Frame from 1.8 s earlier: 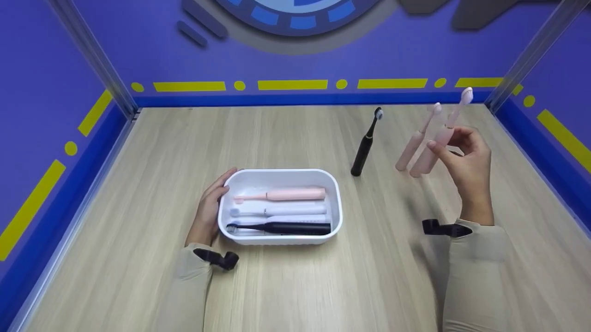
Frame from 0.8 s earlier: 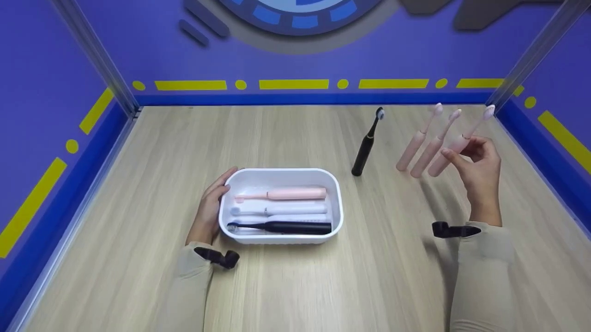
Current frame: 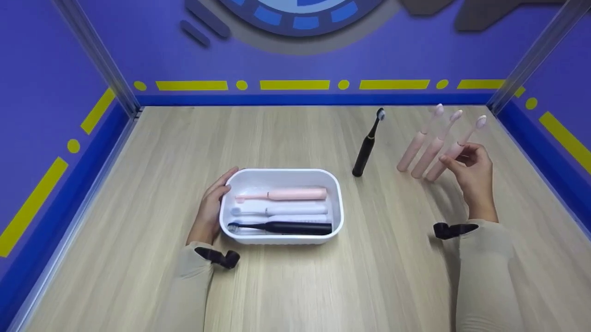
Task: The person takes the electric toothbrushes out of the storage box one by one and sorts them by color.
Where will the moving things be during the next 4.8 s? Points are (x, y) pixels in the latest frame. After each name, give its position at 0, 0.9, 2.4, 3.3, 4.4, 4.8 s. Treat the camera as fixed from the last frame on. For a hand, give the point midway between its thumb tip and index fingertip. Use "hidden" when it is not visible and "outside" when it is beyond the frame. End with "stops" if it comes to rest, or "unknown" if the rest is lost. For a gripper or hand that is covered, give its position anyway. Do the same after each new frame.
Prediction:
right hand: (450, 156) (448, 159) (450, 158) (473, 147) (430, 151) (407, 156)

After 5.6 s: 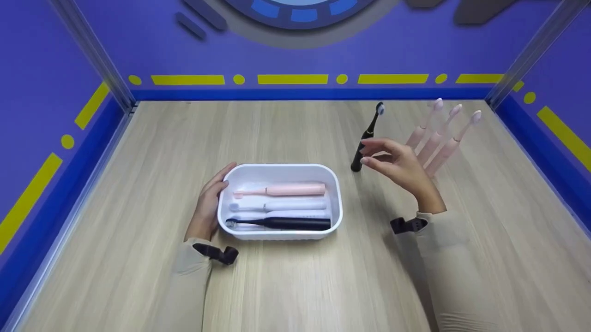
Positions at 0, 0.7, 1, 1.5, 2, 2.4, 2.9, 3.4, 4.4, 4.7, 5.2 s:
right hand: (366, 156) (338, 160) (329, 161) (314, 168) (296, 176) (290, 184) (286, 188) (286, 192) (297, 198) (302, 196) (297, 195)

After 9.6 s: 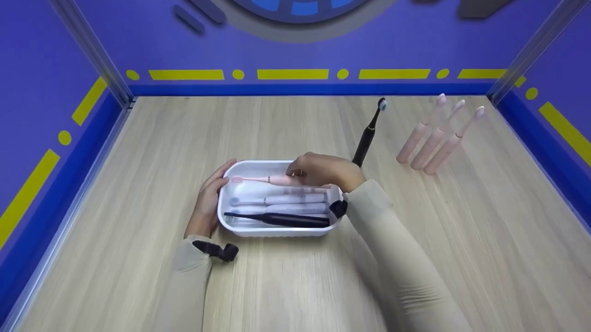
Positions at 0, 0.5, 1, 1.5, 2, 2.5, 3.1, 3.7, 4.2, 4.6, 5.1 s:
pink electric toothbrush: (282, 180) (284, 175) (287, 166) (297, 157) (311, 151) (330, 144) (353, 138) (384, 129) (412, 126) (432, 126) (459, 125)
right hand: (296, 186) (299, 181) (301, 173) (310, 167) (321, 163) (339, 157) (360, 152) (388, 145) (412, 141) (431, 142) (453, 142)

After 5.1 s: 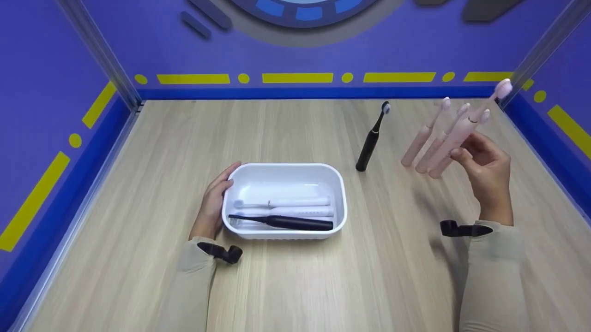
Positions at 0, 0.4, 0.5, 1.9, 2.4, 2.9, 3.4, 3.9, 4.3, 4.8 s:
pink electric toothbrush: (464, 128) (482, 131) (487, 132) (480, 145) (476, 146) (472, 146) stops
right hand: (458, 145) (474, 145) (477, 146) (473, 159) (469, 159) (466, 158) (467, 160) (467, 161) (468, 162) (481, 158)

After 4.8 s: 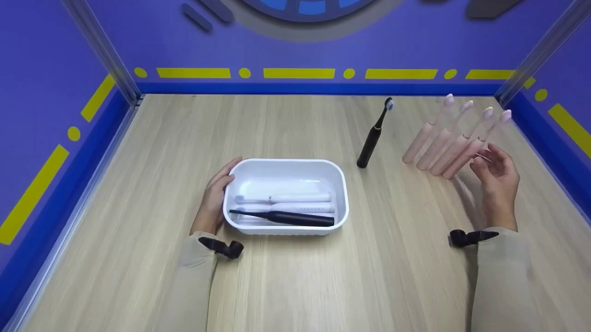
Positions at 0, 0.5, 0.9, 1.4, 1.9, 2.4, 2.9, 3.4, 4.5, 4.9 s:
right hand: (482, 156) (501, 147) (484, 139) (456, 140) (410, 148) (371, 160) (329, 177) (301, 193) (280, 213) (279, 217)

